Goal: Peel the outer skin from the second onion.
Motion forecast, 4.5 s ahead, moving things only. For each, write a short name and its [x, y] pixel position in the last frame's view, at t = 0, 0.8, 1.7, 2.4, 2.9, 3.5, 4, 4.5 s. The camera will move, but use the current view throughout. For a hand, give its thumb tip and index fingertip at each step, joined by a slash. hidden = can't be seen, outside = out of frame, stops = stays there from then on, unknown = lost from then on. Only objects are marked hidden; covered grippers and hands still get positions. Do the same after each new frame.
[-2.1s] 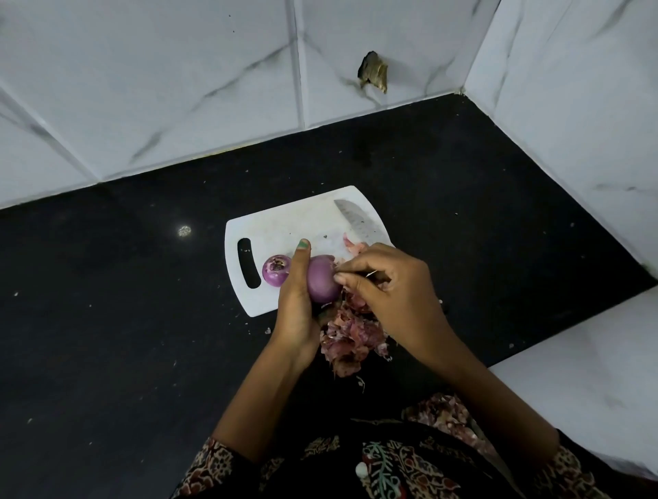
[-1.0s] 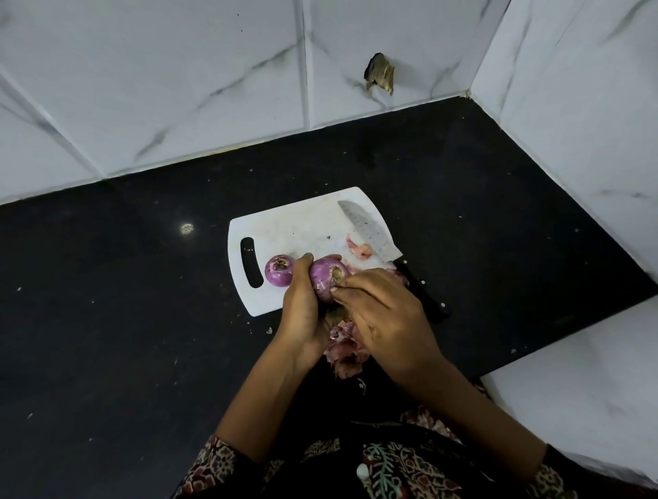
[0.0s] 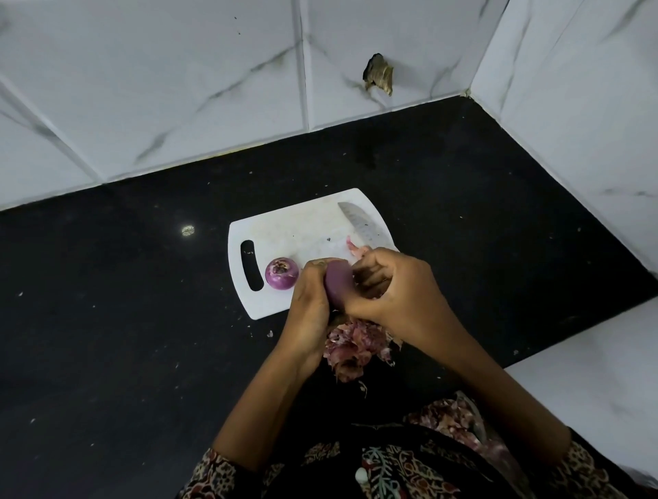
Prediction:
left hand: [322, 262]/[345, 265] [320, 264]/[347, 268] [318, 258]/[346, 263] [316, 254]/[354, 276] [317, 255]/[352, 278] [339, 259]/[369, 282] [332, 257]/[364, 284] [317, 253]/[358, 279]
right hand: [342, 297]/[347, 275] [345, 287]/[348, 278] [335, 277]/[337, 273] [350, 284]/[343, 253] [352, 279]/[348, 276] [367, 259]/[360, 264] [371, 278]/[348, 241] [374, 288]/[358, 288]

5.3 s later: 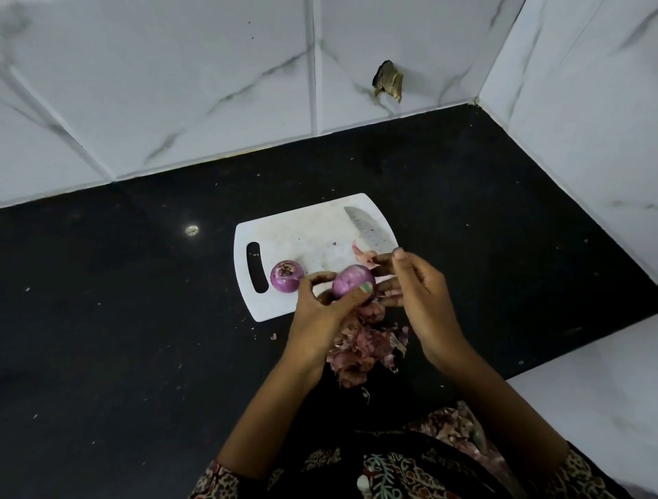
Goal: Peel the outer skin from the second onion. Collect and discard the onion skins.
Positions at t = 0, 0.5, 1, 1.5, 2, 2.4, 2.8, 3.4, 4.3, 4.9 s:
purple onion: [354, 284] [348, 282] [353, 291] [275, 228] [282, 241] [275, 247] [268, 248] stops
black-handled kitchen knife: [377, 236] [377, 236] [377, 236] [377, 236] [377, 236] [377, 236] [399, 244] [408, 243] stops
pile of onion skins: [363, 350] [363, 350] [363, 350] [363, 350] [352, 343] [359, 344] [359, 344] [359, 344] [359, 344] [354, 339]
left hand: [370, 286]/[341, 270] [360, 299]/[338, 237] [373, 313]/[357, 261] [287, 225]/[262, 202] [290, 245]/[276, 222] [291, 245]/[267, 221] [280, 243]/[252, 223] [354, 247]/[345, 222] [336, 359]/[287, 302] [372, 356]/[343, 298]
right hand: [396, 250]/[374, 257] [359, 287]/[358, 263] [377, 269]/[364, 281] [368, 275]/[359, 269] [331, 297]/[331, 264] [415, 268]/[408, 252] [428, 271]/[425, 253] [355, 272]/[359, 239] [418, 300]/[408, 278] [382, 319]/[387, 292]

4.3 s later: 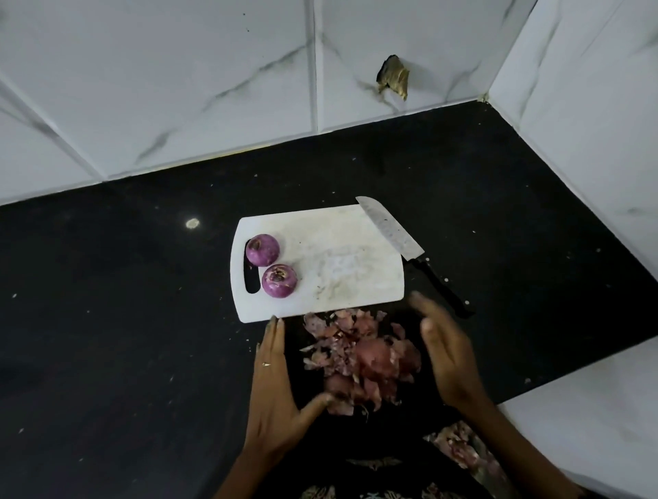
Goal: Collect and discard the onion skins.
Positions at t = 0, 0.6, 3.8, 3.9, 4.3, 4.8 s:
small onion skin scraps: hidden hidden [416, 458] [416, 458] [341, 426] [338, 387]
left hand: [333, 382]/[282, 316] [372, 376]/[342, 314] unknown
right hand: [421, 319]/[410, 292] [382, 337]/[388, 306] unknown

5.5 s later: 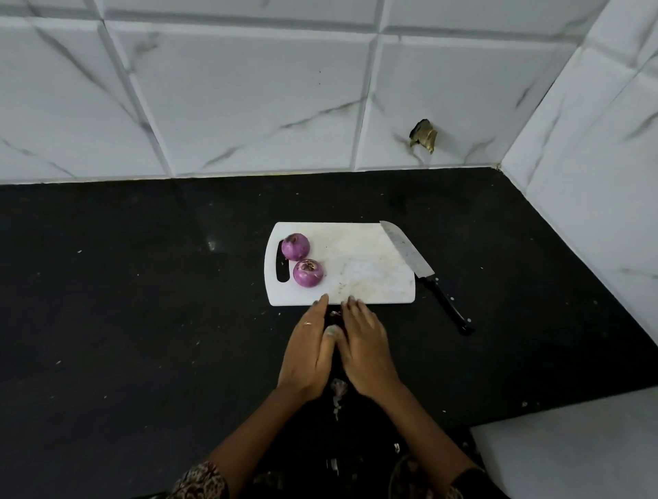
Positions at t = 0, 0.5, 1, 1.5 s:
small onion skin scraps: [337, 379] [363, 382] [359, 389] [359, 389]
left hand: [331, 327]/[325, 296] [354, 356]/[356, 323] [311, 378]/[349, 399] [365, 456]/[399, 476]
right hand: [333, 324]/[343, 299] [394, 376]/[408, 355] [383, 336]/[398, 313] [390, 335]/[380, 325]

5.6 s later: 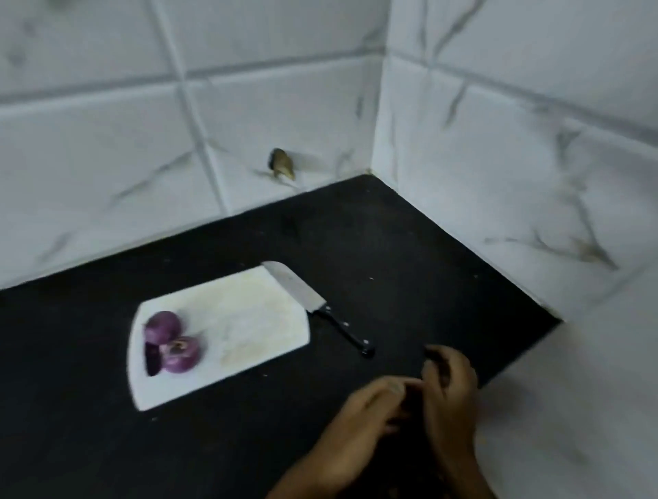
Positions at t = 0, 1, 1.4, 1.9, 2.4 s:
purple onion: [162, 328] [162, 328] [162, 328] [165, 321] [173, 317]
black-handled kitchen knife: [317, 306] [289, 308] [222, 340] [214, 342] [214, 342]
left hand: [408, 387]/[423, 390] [138, 393]/[131, 385] [136, 394]/[115, 362] [142, 331]/[130, 319] [140, 313]/[152, 309]
right hand: [430, 364]/[430, 350] [308, 319]/[313, 296] [240, 348]/[245, 318] [147, 316]/[164, 300] [154, 311]/[173, 296]

